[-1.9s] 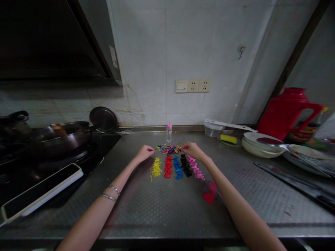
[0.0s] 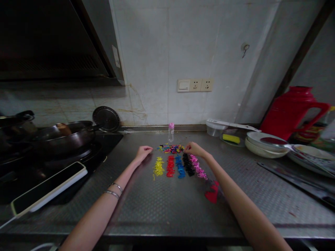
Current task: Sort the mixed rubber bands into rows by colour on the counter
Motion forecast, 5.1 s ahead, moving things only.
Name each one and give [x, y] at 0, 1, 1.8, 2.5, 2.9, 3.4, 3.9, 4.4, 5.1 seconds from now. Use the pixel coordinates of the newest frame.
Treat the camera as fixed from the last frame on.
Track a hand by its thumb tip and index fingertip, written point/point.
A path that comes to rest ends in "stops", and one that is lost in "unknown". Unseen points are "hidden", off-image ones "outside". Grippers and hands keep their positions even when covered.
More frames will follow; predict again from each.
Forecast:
yellow rubber band: hidden [160, 148] [158, 151] [168, 152] [167, 153] [158, 156] hidden hidden hidden
left hand: [152, 150]/[153, 149] [159, 150]/[160, 150] [158, 152]/[158, 153] [168, 156]/[169, 157] [167, 156]/[168, 157] [158, 156]/[159, 158] [157, 151]/[158, 151] [159, 150]/[159, 151] [156, 155]/[158, 155]
right hand: [185, 151]/[184, 153] [188, 147]/[189, 150] [188, 149]/[188, 151] [171, 152]/[169, 150] [173, 153]/[169, 150] [180, 154]/[175, 153] [182, 152]/[178, 151] [182, 151]/[179, 151] unknown

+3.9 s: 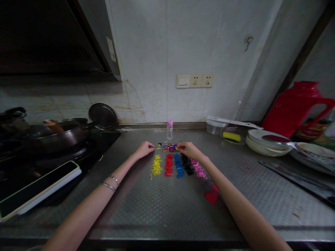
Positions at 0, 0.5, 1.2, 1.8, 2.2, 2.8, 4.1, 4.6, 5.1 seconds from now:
yellow rubber band: hidden hidden hidden hidden hidden hidden [157, 146] [156, 147] [163, 154]
left hand: [155, 149]/[156, 149] [156, 149]/[157, 150] [153, 153]/[155, 153] [151, 153]/[153, 152] [150, 153]/[153, 152] [150, 153]/[153, 152] [156, 146]/[157, 147] [154, 147]/[156, 147] [162, 155]/[163, 156]

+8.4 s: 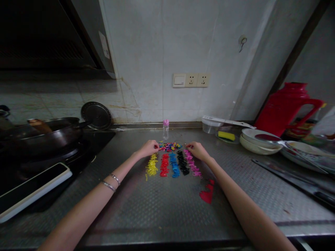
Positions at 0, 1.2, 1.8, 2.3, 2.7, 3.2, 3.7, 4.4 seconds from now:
black rubber band: hidden hidden hidden [179, 142] [167, 146] [172, 148] [175, 152] hidden
left hand: [158, 149]/[160, 150] [148, 151]/[149, 153] [148, 151]/[150, 153] [152, 148]/[153, 148] [164, 154]/[165, 148] [155, 149]/[156, 150] [149, 152]/[150, 153] [148, 151]/[151, 150]
right hand: [189, 148]/[186, 147] [184, 147]/[183, 148] [190, 146]/[189, 147] [180, 142]/[180, 143] [168, 148]/[167, 148] [172, 149]/[172, 150] [175, 150]/[176, 152] unknown

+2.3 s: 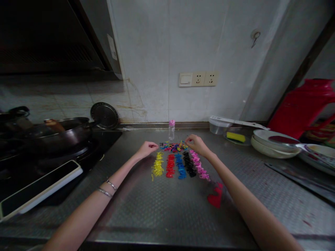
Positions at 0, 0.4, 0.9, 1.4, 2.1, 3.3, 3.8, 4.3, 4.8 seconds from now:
black rubber band: [185, 142] [173, 147] [178, 149] [181, 152] hidden hidden hidden hidden hidden
left hand: [158, 148]/[159, 148] [170, 154]/[171, 149] [161, 149]/[162, 150] [155, 152]/[156, 153] [154, 151]/[157, 150] [159, 147]/[160, 148] [168, 148]/[169, 150] [176, 153]/[177, 155] [174, 149]/[174, 150]
right hand: [186, 142]/[186, 143] [174, 149]/[173, 149] [178, 150]/[178, 151] [181, 151]/[182, 152] unknown

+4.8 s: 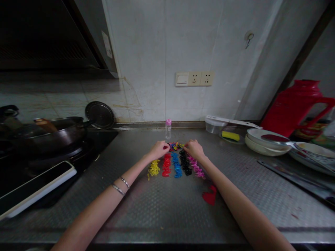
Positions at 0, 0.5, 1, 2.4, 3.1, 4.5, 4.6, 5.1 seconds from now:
left hand: [170, 148]/[170, 149] [161, 144]/[161, 146] [166, 146]/[167, 144] [152, 149]/[153, 149] [159, 149]/[160, 150] [174, 144]/[175, 143] [168, 143]/[169, 141] [151, 141]/[152, 142]
right hand: [184, 147]/[186, 148] [189, 144]/[189, 144] [180, 140]/[179, 140] [176, 149]/[176, 150] [182, 146]/[182, 146] [192, 144]/[191, 144] [191, 145]/[190, 144] [186, 146]/[185, 146]

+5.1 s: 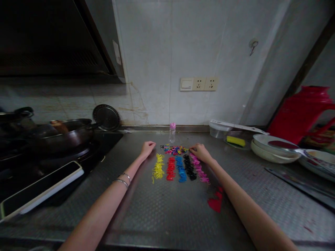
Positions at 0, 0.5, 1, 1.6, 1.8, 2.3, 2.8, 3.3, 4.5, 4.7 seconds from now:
yellow rubber band: hidden [187, 149] [182, 145] [161, 154] hidden hidden hidden hidden hidden hidden
left hand: [155, 144]/[156, 145] [155, 145]/[157, 146] [155, 145]/[157, 147] [155, 146]/[157, 147] [156, 146]/[157, 147] [160, 147]/[159, 147] [162, 147]/[162, 147] [161, 147]/[161, 148] [167, 142]/[168, 143] [159, 140]/[160, 141]
right hand: [191, 149]/[189, 150] [189, 149]/[188, 149] [183, 145]/[182, 145] [164, 152]/[162, 152] [170, 148]/[167, 148] [192, 143]/[190, 143] [195, 144]/[192, 143] [194, 145]/[191, 144] [190, 148]/[188, 146] [190, 150]/[186, 148]

